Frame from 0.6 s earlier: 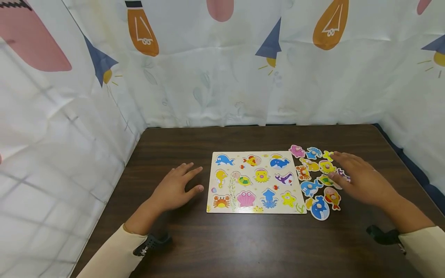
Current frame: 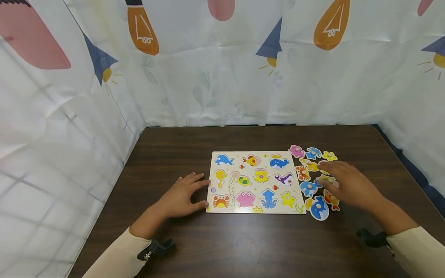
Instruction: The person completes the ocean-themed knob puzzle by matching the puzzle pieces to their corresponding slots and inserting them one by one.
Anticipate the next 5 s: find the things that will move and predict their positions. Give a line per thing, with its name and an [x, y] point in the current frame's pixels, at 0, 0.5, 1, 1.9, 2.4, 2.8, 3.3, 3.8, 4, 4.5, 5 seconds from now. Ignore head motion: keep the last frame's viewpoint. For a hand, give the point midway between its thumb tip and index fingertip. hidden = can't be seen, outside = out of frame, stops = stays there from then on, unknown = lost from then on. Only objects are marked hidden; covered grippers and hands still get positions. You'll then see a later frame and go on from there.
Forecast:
light blue dolphin puzzle piece: [311, 188] [311, 188] [308, 189] [307, 185] [301, 178] [293, 173] [283, 167] [274, 165] [271, 163] [264, 162] [258, 161]
right hand: [315, 177] [307, 188] [305, 193] [304, 190] [299, 183] [291, 178] [281, 174] [271, 170] [268, 169] [260, 167] [255, 165]

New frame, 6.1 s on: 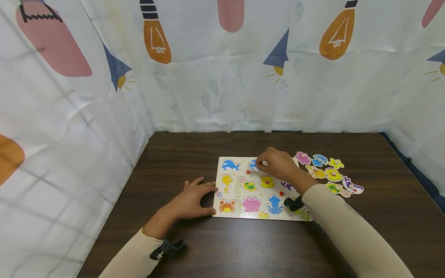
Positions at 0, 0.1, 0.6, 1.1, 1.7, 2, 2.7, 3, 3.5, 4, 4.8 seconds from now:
light blue dolphin puzzle piece: [255, 164] [254, 164] [250, 164] [245, 164] [241, 164] [238, 163] [232, 163] [230, 164] [228, 164] stops
right hand: [250, 168] [249, 168] [245, 167] [241, 167] [236, 167] [234, 167] [229, 166] [228, 166] [225, 166] stops

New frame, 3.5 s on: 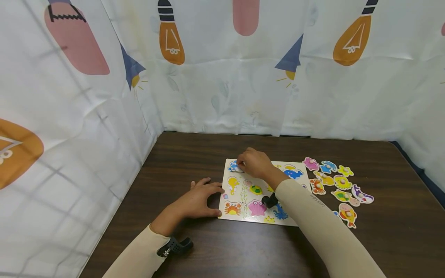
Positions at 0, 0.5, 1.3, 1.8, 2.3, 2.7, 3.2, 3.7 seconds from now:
right hand: [232, 168] [230, 168] [229, 167] [228, 168] [235, 169] [244, 172] [257, 176] [264, 180]

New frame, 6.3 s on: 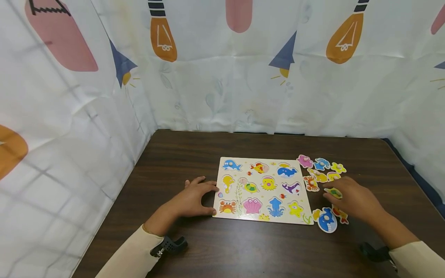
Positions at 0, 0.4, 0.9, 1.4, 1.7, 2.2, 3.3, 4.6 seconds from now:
orange and yellow fish puzzle piece: [340, 213] [340, 213] [340, 210] [339, 209] [337, 205] [333, 204] [320, 190] [301, 178]
right hand: [320, 195] [329, 202] [333, 208] [332, 213] [332, 208] [332, 210] [314, 195] [297, 183]

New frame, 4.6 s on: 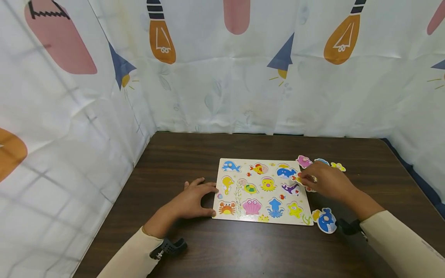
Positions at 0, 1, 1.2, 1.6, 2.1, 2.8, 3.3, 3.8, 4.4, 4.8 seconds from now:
orange and yellow fish puzzle piece: [300, 178] [285, 172] [283, 171] [279, 170] [274, 169] [268, 168] [265, 168] [262, 167] [259, 168] [258, 169]
right hand: [297, 184] [282, 177] [279, 176] [274, 174] [269, 172] [262, 171] [258, 170] [254, 171] [252, 171] [251, 172]

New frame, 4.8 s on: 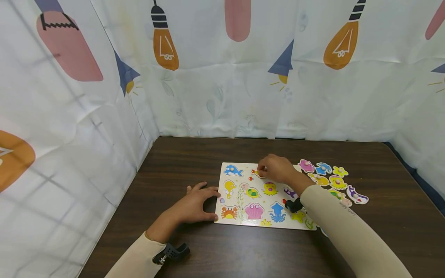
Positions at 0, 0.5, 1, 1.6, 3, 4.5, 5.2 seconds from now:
dark blue whale puzzle piece with yellow spout: [328, 228] [328, 228] [328, 228] [328, 228] [328, 228] [329, 226] [325, 216]
right hand: [252, 176] [253, 176] [260, 176] [277, 184] [309, 204] [322, 228] [323, 222]

